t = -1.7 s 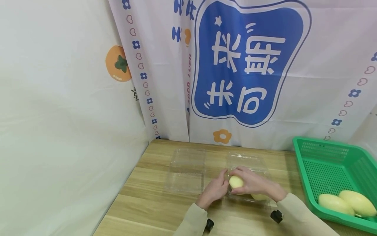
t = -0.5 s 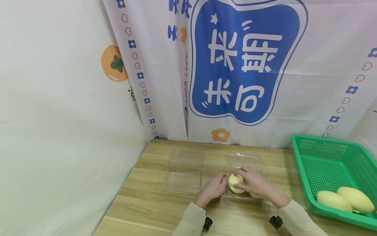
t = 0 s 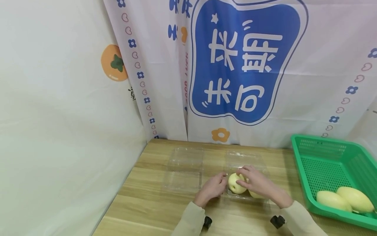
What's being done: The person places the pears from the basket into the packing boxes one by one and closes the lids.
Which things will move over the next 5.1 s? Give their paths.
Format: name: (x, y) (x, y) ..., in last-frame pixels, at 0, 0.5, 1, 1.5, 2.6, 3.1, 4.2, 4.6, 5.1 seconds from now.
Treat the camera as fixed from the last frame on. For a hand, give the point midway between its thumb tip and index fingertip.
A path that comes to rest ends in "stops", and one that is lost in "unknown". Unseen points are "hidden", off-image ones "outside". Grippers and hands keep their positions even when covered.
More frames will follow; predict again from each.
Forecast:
left hand: (221, 175) (222, 173) (220, 172) (220, 168) (222, 160) (222, 161) stops
right hand: (231, 178) (237, 173) (241, 172) (245, 169) (253, 167) (255, 166) (258, 167) stops

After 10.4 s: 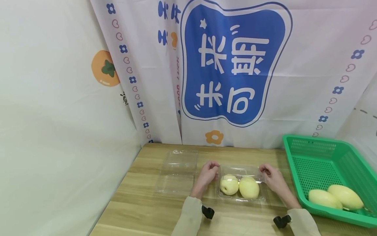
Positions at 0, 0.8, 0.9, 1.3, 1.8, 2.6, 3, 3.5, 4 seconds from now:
left hand: (213, 167) (214, 170) (214, 170) (214, 171) (214, 173) (215, 178) (216, 181) (215, 184) (216, 185)

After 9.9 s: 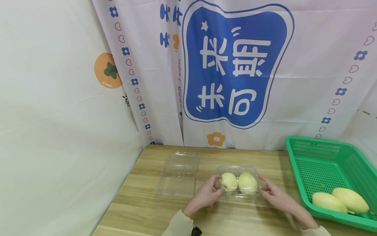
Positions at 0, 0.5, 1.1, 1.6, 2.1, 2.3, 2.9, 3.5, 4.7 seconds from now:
pale yellow pear: (229, 182) (229, 179) (229, 174) (230, 170) (230, 166) (230, 164) (229, 159) stops
clear plastic clamshell box: (239, 182) (238, 179) (239, 174) (239, 170) (239, 167) (238, 164) (238, 159) stops
pale yellow pear: (247, 183) (247, 180) (247, 176) (247, 172) (247, 168) (247, 166) (245, 160) stops
left hand: (218, 183) (219, 180) (219, 176) (219, 170) (219, 167) (219, 165) (219, 160) (219, 157) (216, 157)
right hand: (253, 182) (253, 179) (253, 177) (253, 172) (252, 169) (252, 166) (250, 160) (250, 158) (251, 167)

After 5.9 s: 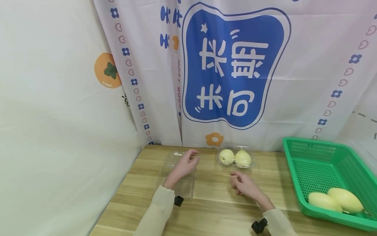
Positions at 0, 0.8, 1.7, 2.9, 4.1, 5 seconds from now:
clear plastic clamshell box: (178, 174) (178, 174) (178, 174) (183, 176) (185, 179) (192, 182)
left hand: (194, 155) (182, 158) (168, 161) (166, 166) (169, 170) (175, 174)
right hand: (225, 175) (211, 177) (202, 175) (190, 177) (193, 177) (200, 180)

